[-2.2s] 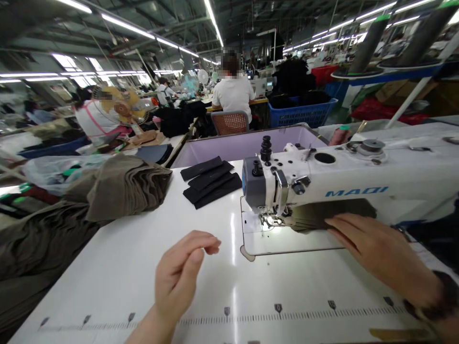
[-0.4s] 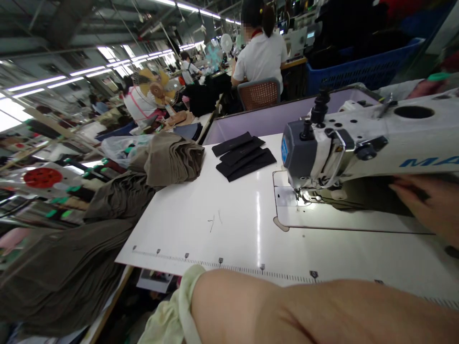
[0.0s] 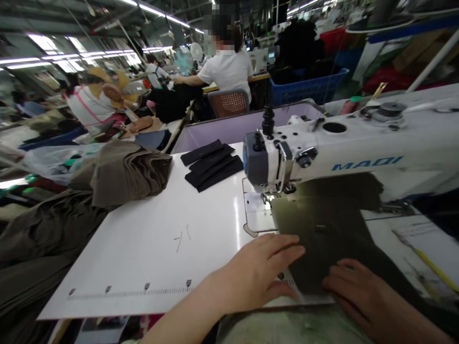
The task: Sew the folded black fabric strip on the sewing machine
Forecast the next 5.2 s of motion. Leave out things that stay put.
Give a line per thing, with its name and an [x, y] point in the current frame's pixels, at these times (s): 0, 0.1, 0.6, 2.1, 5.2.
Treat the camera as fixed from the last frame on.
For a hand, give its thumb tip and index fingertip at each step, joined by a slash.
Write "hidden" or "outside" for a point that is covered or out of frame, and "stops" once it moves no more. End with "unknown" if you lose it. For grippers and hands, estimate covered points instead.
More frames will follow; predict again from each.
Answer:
dark fabric piece: [326, 244] [328, 246] [266, 258] [255, 234] [259, 237]
left hand: [301, 301]/[307, 252] [290, 292]/[305, 256] [225, 281]/[247, 272] [224, 236]/[229, 229] [223, 236]/[226, 232]
right hand: [336, 287]/[328, 294] [329, 296]/[319, 307] [372, 254]/[362, 249] [288, 234]/[286, 230] unknown

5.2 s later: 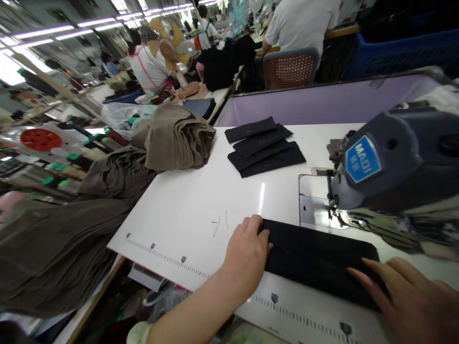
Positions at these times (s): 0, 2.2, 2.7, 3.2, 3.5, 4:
dark fabric piece: [319, 262] [301, 232] [307, 235] [309, 236] [314, 236] [315, 226]
left hand: [267, 239]/[270, 235] [299, 236]/[312, 228] [332, 271]/[322, 247] [326, 271]/[322, 249] [327, 275]/[326, 249] [326, 265]/[328, 240]

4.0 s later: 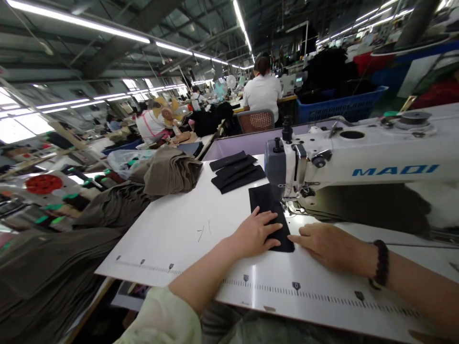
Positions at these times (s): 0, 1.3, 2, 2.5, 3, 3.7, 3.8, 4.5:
dark fabric piece: [270, 217] [272, 203] [270, 201] [268, 197] [266, 191] [250, 207] [249, 207] [257, 229]
left hand: [281, 245]/[282, 227] [280, 225]/[282, 211] [281, 227]/[281, 226] [282, 222]/[283, 222] [280, 213]/[282, 213] [282, 222]/[278, 221] [281, 224]/[277, 222] [287, 234]/[282, 226]
right hand: [304, 241]/[292, 242] [296, 226]/[288, 223] [293, 228]/[289, 230] [293, 225]/[289, 225] [292, 220]/[287, 216] [293, 220]/[286, 215] [292, 220]/[286, 215] [300, 224]/[285, 218]

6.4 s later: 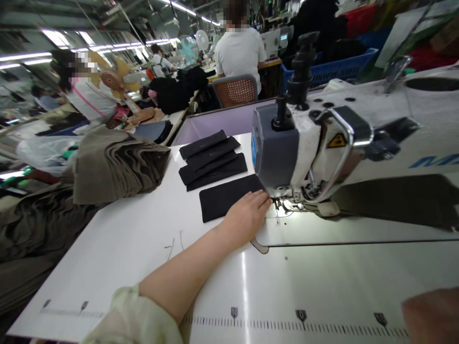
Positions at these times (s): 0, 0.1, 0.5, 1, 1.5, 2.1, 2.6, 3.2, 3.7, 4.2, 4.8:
dark fabric piece: [234, 198] [232, 199] [216, 227] [236, 269] [267, 222] [266, 215] [265, 211] [265, 208] [265, 204] [265, 204] [260, 203]
left hand: [265, 211]/[271, 203] [258, 209]/[263, 200] [204, 188]/[212, 172] [237, 281]/[249, 259] [275, 229]/[269, 204] [282, 236]/[269, 201] [279, 245]/[271, 204] [278, 236]/[271, 200] [277, 234]/[271, 201] [277, 233]/[273, 200] [280, 237]/[278, 235]

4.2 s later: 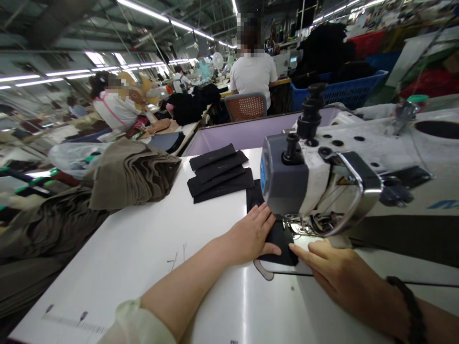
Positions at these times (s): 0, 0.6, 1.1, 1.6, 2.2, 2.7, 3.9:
dark fabric piece: [271, 224] [267, 223] [263, 207] [260, 200] [242, 236] [248, 249] [245, 226]
left hand: [284, 257]/[279, 220] [286, 263]/[284, 259] [283, 243]/[284, 241] [279, 235]/[279, 232] [281, 244]/[275, 242] [286, 251]/[278, 247] [280, 250]/[281, 247]
right hand: [312, 257]/[291, 249] [313, 273]/[298, 272] [310, 252]/[291, 243] [310, 249]/[289, 238] [311, 250]/[288, 236] [310, 249]/[288, 240] [312, 253]/[290, 245]

